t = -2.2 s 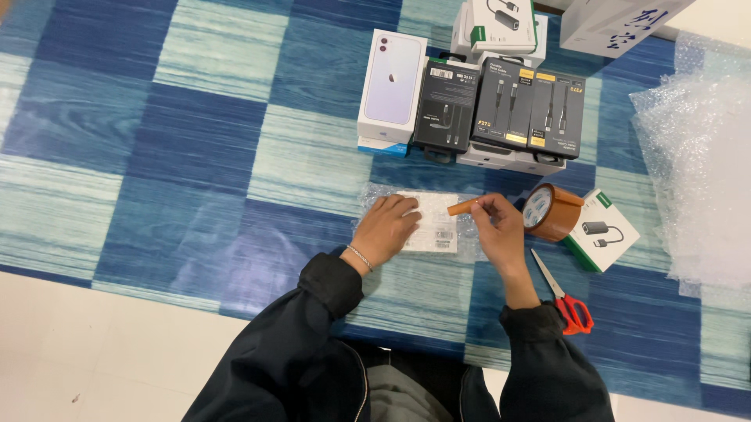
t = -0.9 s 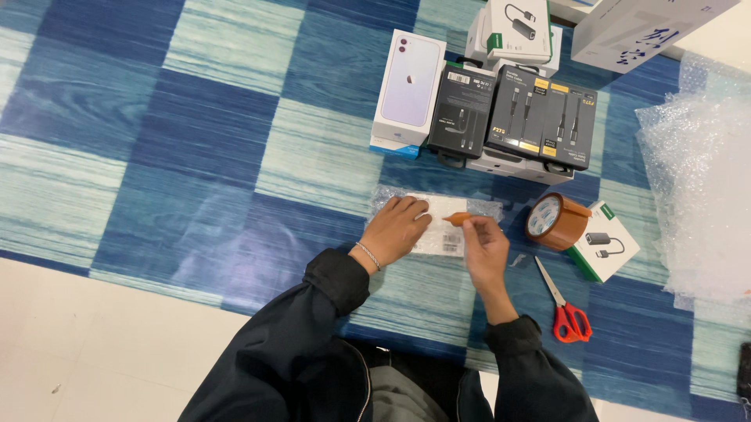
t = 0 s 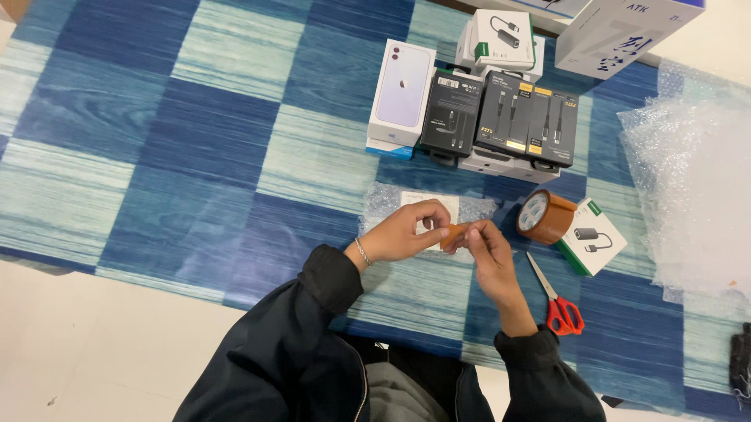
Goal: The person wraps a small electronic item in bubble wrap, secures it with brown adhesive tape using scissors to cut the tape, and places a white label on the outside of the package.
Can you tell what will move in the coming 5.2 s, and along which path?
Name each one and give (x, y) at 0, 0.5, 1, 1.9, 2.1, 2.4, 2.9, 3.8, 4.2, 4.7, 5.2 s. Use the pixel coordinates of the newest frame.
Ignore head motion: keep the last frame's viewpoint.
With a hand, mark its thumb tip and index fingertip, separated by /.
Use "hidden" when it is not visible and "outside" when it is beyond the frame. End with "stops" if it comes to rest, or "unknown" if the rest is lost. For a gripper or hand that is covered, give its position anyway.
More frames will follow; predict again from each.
bubble-wrapped white box: (428, 213) (428, 213) (428, 213) (428, 213) (428, 213) (429, 217) (424, 218) (425, 220) (427, 221) (430, 223) (437, 232)
piece of brown tape: (453, 236) (449, 245) (456, 237) (449, 249) (460, 246) (449, 227) (430, 218) (430, 220) (431, 221) (433, 223) (432, 227)
left hand: (447, 234)/(445, 232) (450, 245)/(453, 228) (452, 241)/(459, 222) (446, 270)/(454, 270) (431, 255)/(434, 257) (424, 224)/(427, 215) (417, 220)/(412, 224) (416, 224)/(416, 223) (416, 224)/(423, 225) (415, 233)/(424, 231) (466, 207)/(467, 195)
right hand: (473, 229)/(463, 239) (454, 244)/(450, 241) (458, 234)/(468, 228) (454, 250)/(449, 256) (461, 253)/(460, 255) (453, 231)/(448, 234) (434, 220)/(430, 224) (437, 229)/(441, 242) (436, 223)/(447, 240) (451, 220)/(456, 237) (477, 255)/(497, 258)

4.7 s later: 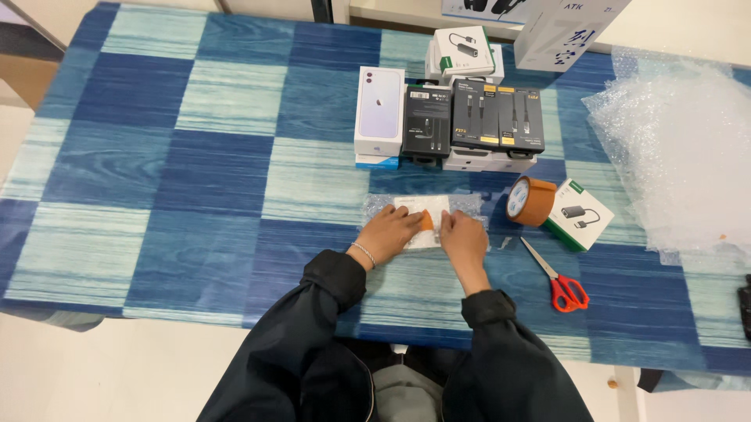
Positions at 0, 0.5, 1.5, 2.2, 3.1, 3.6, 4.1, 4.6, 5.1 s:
bubble-wrapped white box: (422, 220) (432, 230) (423, 234) (416, 223) (413, 220) (412, 222) (410, 225) (417, 233) (422, 251)
left hand: (410, 233)/(419, 229) (456, 204)/(455, 194) (444, 223)/(455, 227) (434, 237)/(445, 222) (438, 220)/(438, 211) (428, 231)/(438, 217) (429, 233)/(441, 217) (442, 216)/(443, 191) (436, 210)/(425, 209)
right hand: (442, 216)/(450, 231) (472, 245)/(492, 246) (456, 252)/(465, 250) (450, 240)/(454, 238) (425, 254)/(423, 240) (422, 256)/(422, 241) (432, 247)/(447, 225) (467, 240)/(465, 235) (478, 230)/(490, 221)

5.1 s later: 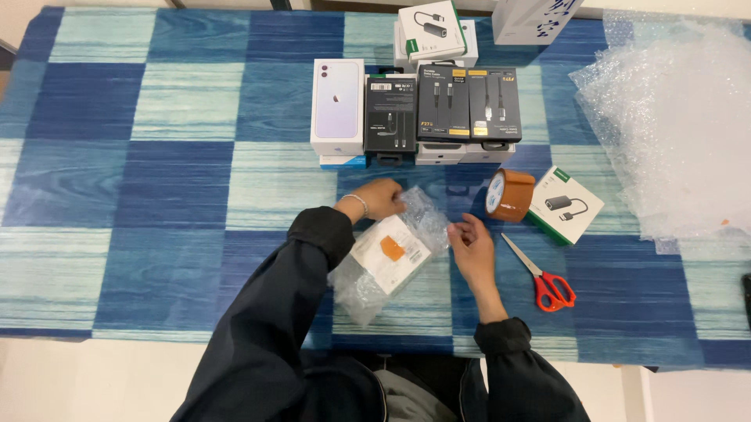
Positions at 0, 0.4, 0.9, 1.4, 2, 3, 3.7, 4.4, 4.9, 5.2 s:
bubble-wrapped white box: (390, 254) (385, 261) (385, 264) (388, 260) (386, 261) (381, 271) (387, 261) (389, 257) stops
left hand: (405, 209)/(394, 207) (401, 223)/(399, 206) (398, 220)/(401, 208) (386, 218)/(395, 214) (378, 219)/(390, 218) (390, 226)/(391, 225) (372, 215)/(390, 207) (394, 210)/(398, 201) (371, 219)/(376, 215) (344, 311)/(361, 303)
right hand: (450, 228)/(464, 216) (415, 233)/(422, 210) (423, 230)/(422, 224) (428, 228)/(421, 219) (434, 237)/(417, 226) (417, 238)/(414, 233) (432, 234)/(423, 222) (417, 217)/(417, 202) (439, 245)/(436, 235) (410, 329)/(400, 315)

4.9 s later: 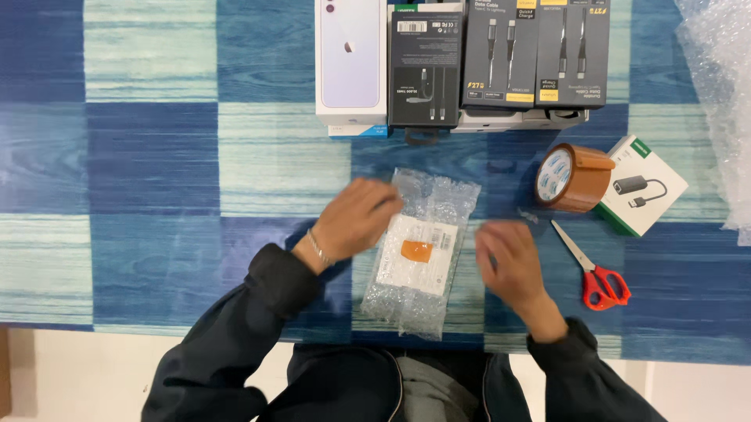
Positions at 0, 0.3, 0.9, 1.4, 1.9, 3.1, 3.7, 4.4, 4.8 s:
left hand: (395, 210)/(402, 205) (364, 314)/(383, 307) (396, 323)/(415, 308) (389, 322)/(409, 303) (397, 300)/(410, 292) (408, 308)/(414, 297) (383, 294)/(381, 286) (409, 290)/(410, 279) (410, 291)/(414, 285)
right hand: (478, 243)/(476, 233) (438, 333)/(427, 319) (427, 328)/(417, 316) (429, 315)/(422, 308) (435, 310)/(431, 301) (423, 310)/(425, 300) (438, 298)/(442, 296) (441, 293)/(436, 292) (442, 293)/(437, 292)

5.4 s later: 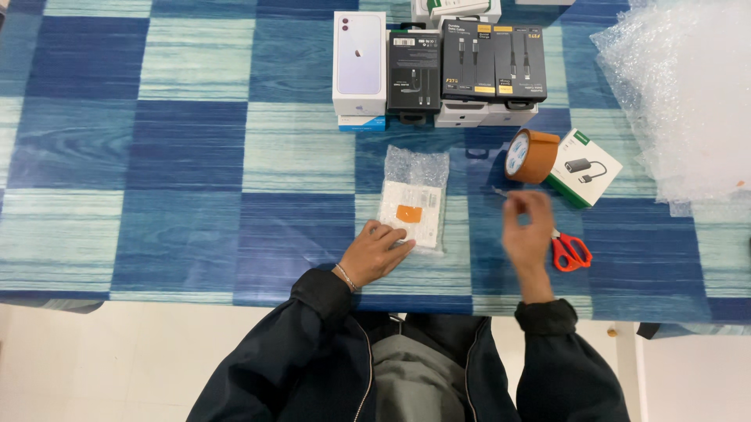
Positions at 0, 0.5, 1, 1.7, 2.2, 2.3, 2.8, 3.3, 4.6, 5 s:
bubble-wrapped white box: (412, 209) (409, 208) (408, 206) (423, 225) stops
brown tape roll: (532, 156) (532, 156) (532, 156) (532, 160) (530, 165) (529, 166) (526, 174) (526, 168) (528, 172) (521, 175)
red-handled scissors: (561, 240) (561, 240) (561, 240) (561, 240) (561, 240) (561, 240) (561, 240) (550, 242) (628, 211) (602, 171)
left hand: (409, 251)/(411, 246) (413, 251)/(413, 247) (411, 252)/(413, 247) (553, 144)/(533, 139) (548, 150)/(553, 131) (549, 145)/(557, 127) (550, 134)/(555, 126) (544, 145)/(551, 139) (547, 137)/(568, 140) (549, 140)/(566, 144)
right hand: (511, 200)/(510, 194) (434, 252)/(433, 243) (571, 185)/(575, 180) (535, 169)/(534, 166) (534, 175)/(530, 171) (532, 175)/(527, 173) (535, 189)/(528, 186) (559, 245)/(565, 237) (642, 234)/(634, 207) (622, 196)/(605, 163)

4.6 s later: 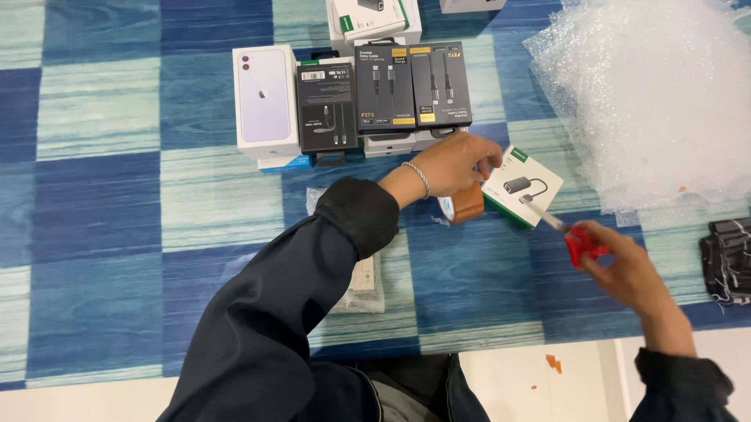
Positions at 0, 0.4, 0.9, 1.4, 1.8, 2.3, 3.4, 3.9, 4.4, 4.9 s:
bubble-wrapped white box: (364, 272) (364, 272) (364, 272) (364, 272) (364, 272) (364, 272) (341, 254) (343, 252) (345, 253) (346, 246)
red-handled scissors: (570, 232) (535, 199) (522, 198) (529, 197) (539, 242) (521, 284) stops
piece of brown tape: hidden hidden hidden hidden (438, 170) (313, 330) (363, 360) (356, 344) (358, 341) (359, 337)
left hand: (471, 171)/(492, 173) (473, 175)/(491, 177) (470, 172)/(489, 179) (484, 169)/(497, 170) (440, 159)/(449, 147) (312, 324)/(316, 326) (339, 327)/(344, 319) (345, 315)/(347, 306) (342, 315)/(346, 308) (344, 304)/(345, 300)
right hand: (584, 258)/(574, 230) (554, 228)/(536, 191) (541, 218)/(519, 187) (551, 209)/(528, 190) (553, 269)/(547, 240) (504, 293)/(495, 283) (365, 353)/(363, 340) (357, 341)/(355, 323) (359, 338)/(356, 320) (358, 331)/(357, 313)

